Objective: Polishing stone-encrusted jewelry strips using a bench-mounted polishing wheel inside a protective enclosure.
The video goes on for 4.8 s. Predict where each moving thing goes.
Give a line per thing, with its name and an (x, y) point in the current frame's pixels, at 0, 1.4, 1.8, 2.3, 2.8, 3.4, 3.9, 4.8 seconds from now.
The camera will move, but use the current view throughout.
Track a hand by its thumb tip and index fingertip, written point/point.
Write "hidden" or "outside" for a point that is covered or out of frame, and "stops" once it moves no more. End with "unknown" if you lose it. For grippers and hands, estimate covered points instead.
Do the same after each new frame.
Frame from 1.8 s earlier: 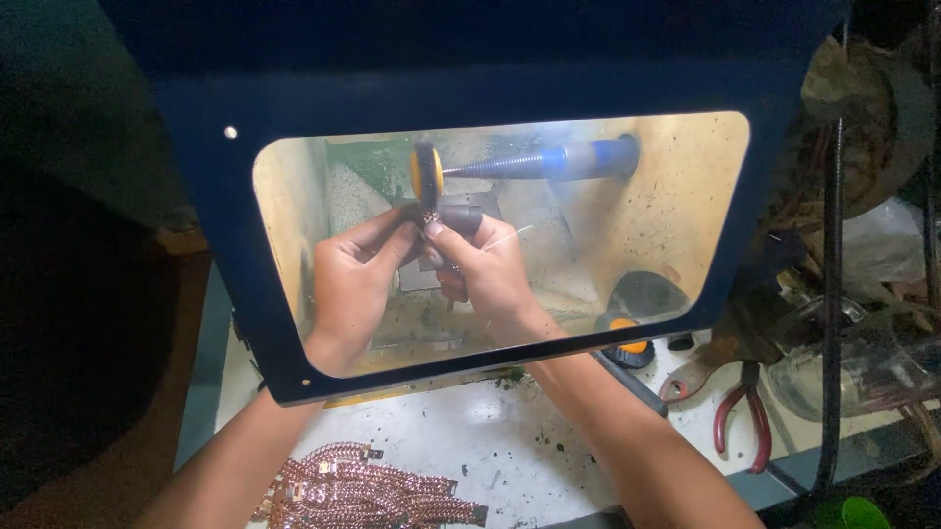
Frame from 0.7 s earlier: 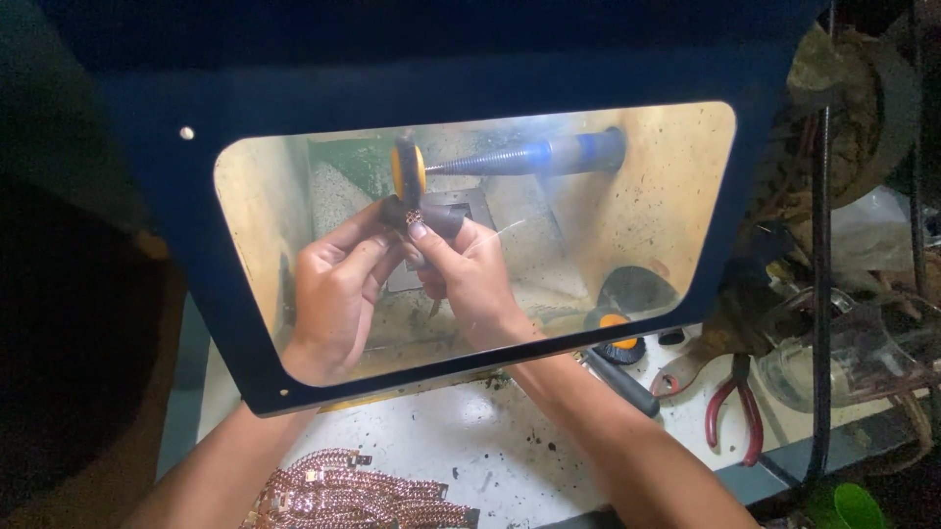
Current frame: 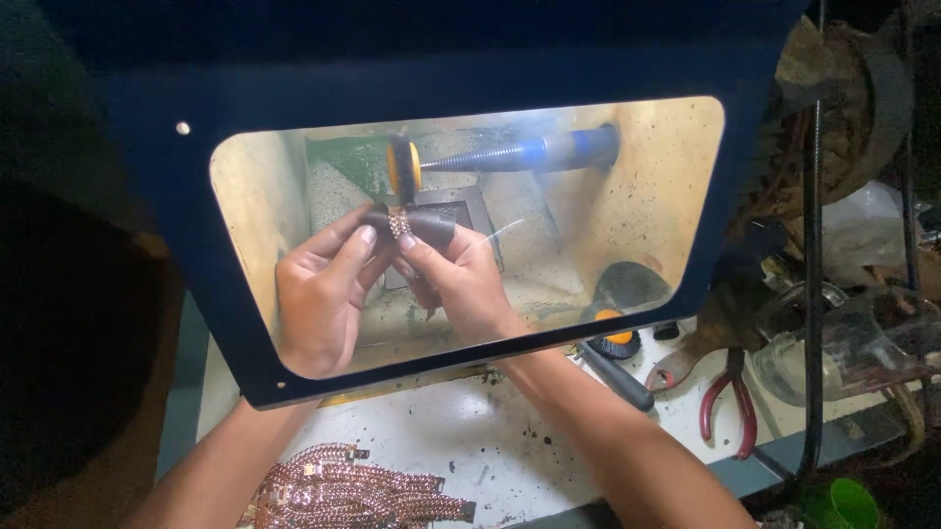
left hand: (375, 233)/(377, 201) (394, 212)/(392, 187) (392, 213)/(391, 186) (390, 212)/(388, 188) (386, 212)/(381, 186) stops

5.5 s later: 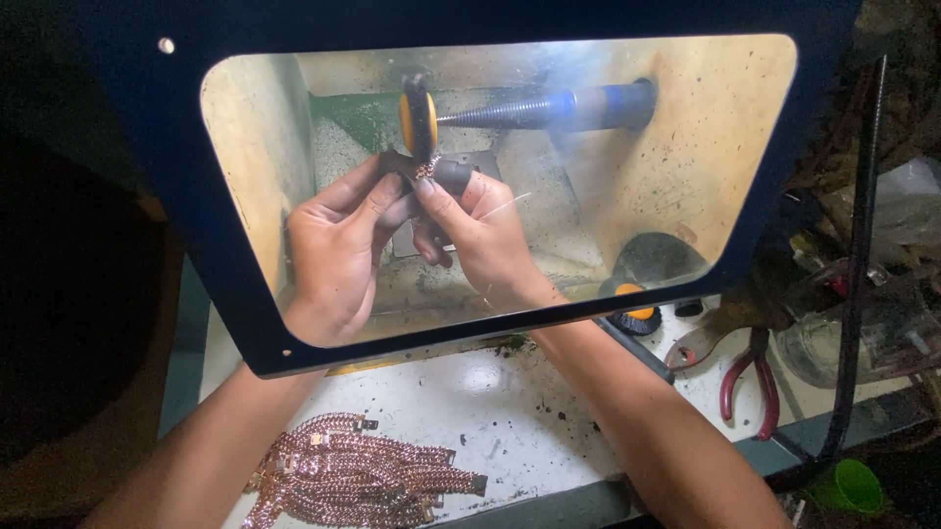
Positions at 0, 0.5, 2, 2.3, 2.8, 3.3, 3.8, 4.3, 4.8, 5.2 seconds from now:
rose-gold jewelry strip: (425, 172) (422, 178) (416, 173) (426, 176) (416, 169) (424, 173) (419, 200) (428, 212) (431, 222) (423, 173)
dark curved backing piece: (445, 175) (443, 176) (435, 174) (444, 175) (437, 170) (443, 176) (440, 204) (487, 172) (464, 202) (461, 167)
left hand: (400, 174)/(395, 149) (396, 173)/(392, 149) (390, 180)/(384, 153) (401, 183)/(392, 154) (391, 178)/(385, 155) (402, 187)/(392, 151) (433, 215)/(408, 182) (429, 224)/(423, 189) (422, 217)/(416, 197) (416, 160)/(395, 152)
right hand: (417, 177)/(400, 195) (412, 187)/(400, 199) (403, 183)/(410, 209) (411, 179)/(417, 203) (406, 172)/(421, 205) (407, 178)/(423, 212) (409, 230)/(410, 241) (467, 192)/(464, 183) (434, 225)/(431, 217) (438, 162)/(456, 191)

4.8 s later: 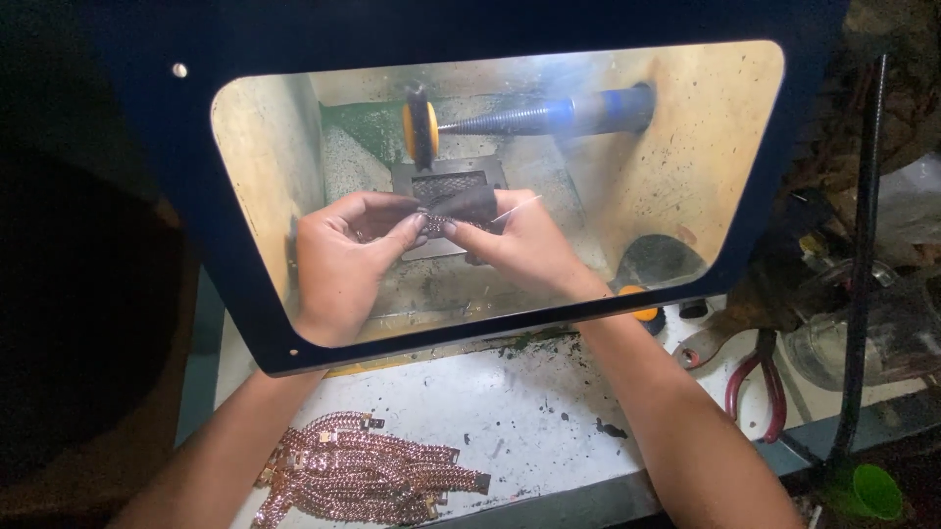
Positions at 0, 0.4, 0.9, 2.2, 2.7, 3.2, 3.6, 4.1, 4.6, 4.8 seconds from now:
rose-gold jewelry strip: (434, 225) (425, 178) (439, 170) (436, 197) (435, 199) (425, 182) (426, 184) (425, 184) (422, 183) (422, 192)
dark curved backing piece: (466, 206) (462, 171) (458, 170) (465, 202) (461, 199) (453, 183) stops
left hand: (424, 220)/(419, 201) (417, 166)/(398, 158) (413, 162)/(402, 153) (424, 203)/(404, 184) (426, 197)/(406, 173) (411, 175)/(396, 160) (413, 172)/(401, 157) (410, 171)/(403, 159) stops
right hand: (436, 228)/(434, 220) (440, 167)/(458, 195) (451, 154)/(464, 185) (444, 207)/(433, 213) (434, 206)/(417, 198) (425, 182)/(414, 199) (417, 190)/(400, 189) (413, 198)/(401, 191) (412, 195)/(397, 196) (408, 207)/(396, 206)

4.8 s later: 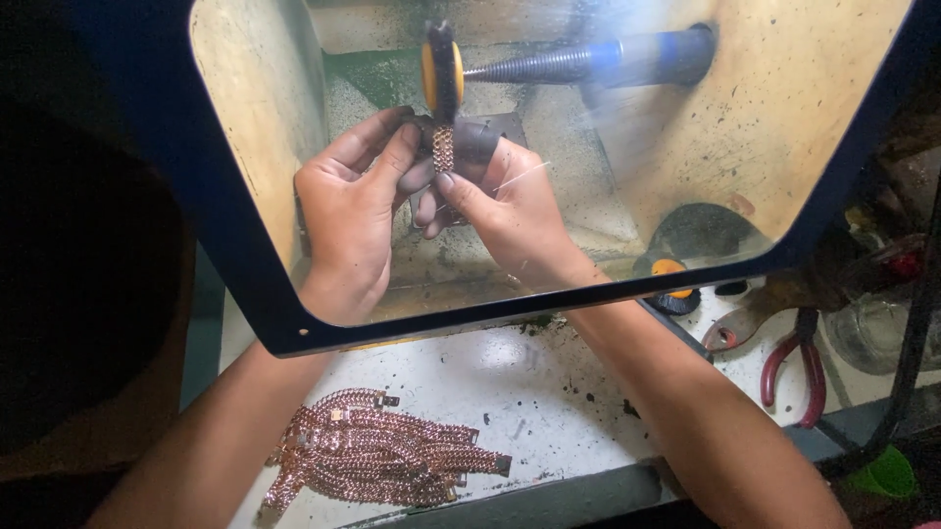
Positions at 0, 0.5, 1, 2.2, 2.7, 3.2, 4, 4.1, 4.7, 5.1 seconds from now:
rose-gold jewelry strip: (443, 150) (444, 147) (443, 147) (447, 133) (439, 132) (454, 165) (442, 190) (441, 194) (449, 202) (444, 182)
dark curved backing piece: (470, 140) (471, 140) (471, 140) (474, 136) (467, 136) (484, 160) (501, 188) (510, 165) (476, 182) (477, 180)
left hand: (423, 126)/(417, 115) (422, 124)/(415, 112) (420, 127)/(413, 112) (414, 133)/(407, 110) (408, 138)/(396, 117) (442, 189)/(435, 154) (435, 179)/(427, 162) (432, 174)/(416, 152) (442, 177)/(441, 166) (426, 150)/(429, 148)
right hand: (428, 167)/(413, 166) (429, 162)/(414, 168) (426, 164)/(416, 163) (436, 136)/(421, 153) (433, 140)/(417, 163) (456, 195)/(432, 182) (469, 195)/(472, 216) (482, 182)/(474, 197) (432, 221)/(425, 189) (436, 201)/(430, 193)

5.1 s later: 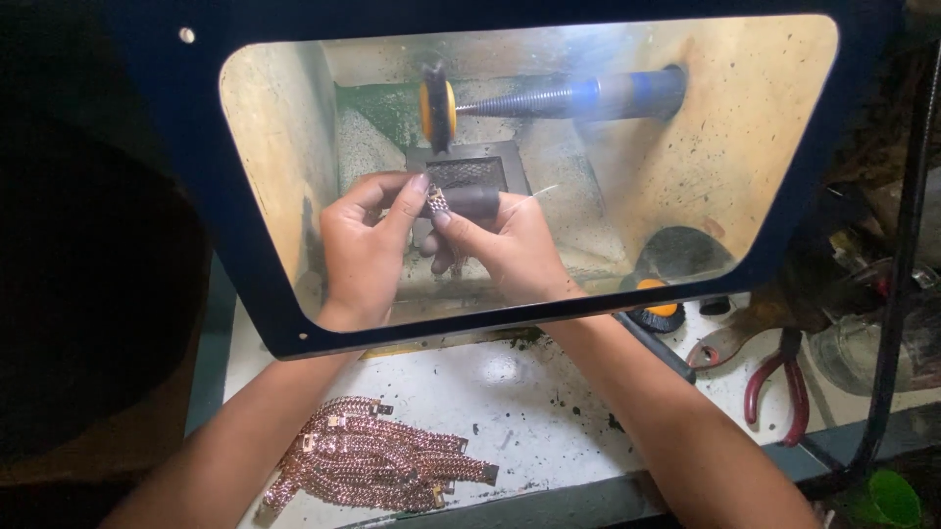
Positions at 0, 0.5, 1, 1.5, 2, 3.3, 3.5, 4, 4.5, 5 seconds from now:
rose-gold jewelry strip: (438, 204) (438, 169) (438, 180) (440, 194) (434, 190) (440, 163) (436, 165) (437, 160) (435, 167) (433, 158)
dark curved backing piece: (468, 203) (466, 166) (464, 168) (463, 167) (457, 166) (462, 167) (459, 169) stops
left hand: (422, 176)/(425, 173) (424, 160)/(423, 143) (422, 157)/(424, 142) (416, 159)/(424, 145) (406, 162)/(425, 154) (406, 164)/(414, 146) (406, 160)/(420, 146) (411, 153)/(416, 147) stops
right hand: (429, 221)/(425, 214) (431, 177)/(423, 166) (427, 175)/(420, 177) (416, 167)/(404, 182) (426, 170)/(411, 184) (431, 166)/(410, 181) (426, 178)/(407, 177) (422, 162)/(411, 189) (418, 177)/(411, 193) (421, 160)/(416, 187)

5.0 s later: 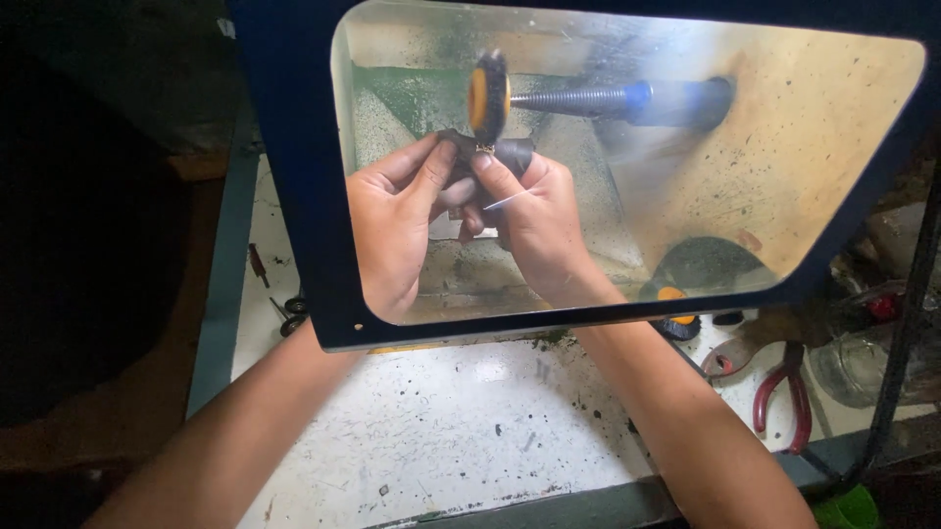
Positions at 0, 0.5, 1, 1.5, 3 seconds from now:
rose-gold jewelry strip: (484, 148) (494, 146) (494, 147) (489, 148) (497, 474)
dark curved backing piece: (507, 154) (516, 154) (517, 148) (514, 154) (591, 489)
left hand: (466, 142)/(461, 129) (467, 139)/(463, 119) (468, 134)/(466, 115) (460, 153)/(460, 119) (434, 482)/(427, 422)
right hand: (471, 149)/(460, 177) (473, 144)/(480, 194) (480, 136)/(493, 185) (480, 161)/(474, 190) (580, 500)/(568, 520)

